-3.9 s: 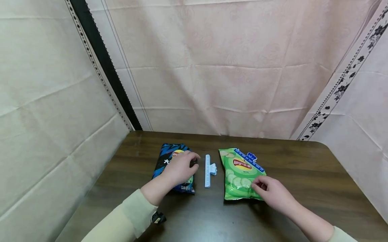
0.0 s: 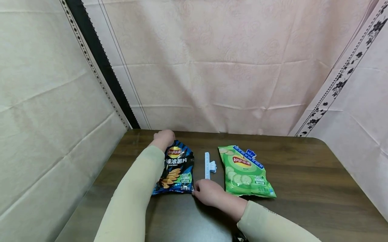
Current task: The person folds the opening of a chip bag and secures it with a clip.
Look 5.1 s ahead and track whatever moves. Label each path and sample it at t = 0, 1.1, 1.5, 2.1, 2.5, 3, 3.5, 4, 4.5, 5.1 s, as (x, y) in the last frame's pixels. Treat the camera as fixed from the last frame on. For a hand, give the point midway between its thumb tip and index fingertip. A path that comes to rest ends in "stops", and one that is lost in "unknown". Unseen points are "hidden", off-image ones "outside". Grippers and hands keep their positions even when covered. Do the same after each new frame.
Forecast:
left hand: (172, 140) (172, 132) (171, 131) (172, 131) (170, 133) stops
right hand: (193, 195) (189, 194) (188, 194) (192, 190) (192, 188) (192, 188) (192, 181) (193, 165) (195, 162) (196, 161)

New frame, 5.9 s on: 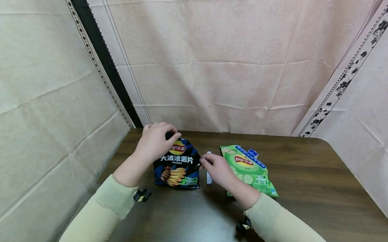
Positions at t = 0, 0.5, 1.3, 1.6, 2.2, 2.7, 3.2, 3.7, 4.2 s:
right hand: (198, 161) (198, 161) (199, 161) (200, 159) (197, 159) (198, 160) (198, 160) (206, 160) (209, 158)

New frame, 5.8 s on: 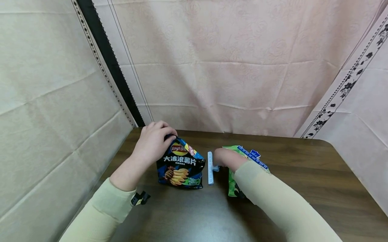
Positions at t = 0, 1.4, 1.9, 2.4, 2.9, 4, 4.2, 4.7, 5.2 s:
light blue bag clip: (212, 168) (212, 166) (211, 166) (211, 156) (216, 150) (211, 151) (211, 150) (209, 153) (208, 158)
right hand: (214, 164) (209, 163) (209, 163) (211, 152) (217, 148) (214, 151) (214, 151) (212, 154) (211, 157)

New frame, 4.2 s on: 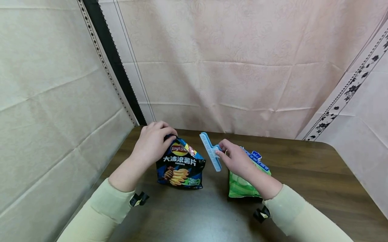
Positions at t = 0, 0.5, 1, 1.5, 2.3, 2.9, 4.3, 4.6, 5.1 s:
light blue bag clip: (212, 151) (210, 154) (209, 159) (206, 161) (202, 159) (198, 155) (194, 153) stops
right hand: (215, 151) (213, 154) (211, 158) (208, 159) (204, 158) (200, 153) (195, 151) stops

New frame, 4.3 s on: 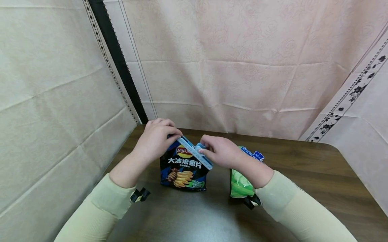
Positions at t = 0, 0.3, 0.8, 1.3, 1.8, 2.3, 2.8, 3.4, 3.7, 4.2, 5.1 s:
right hand: (198, 150) (198, 150) (198, 150) (200, 153) (205, 163) (205, 186) (202, 190) (200, 191) (201, 191) (202, 192) (203, 195)

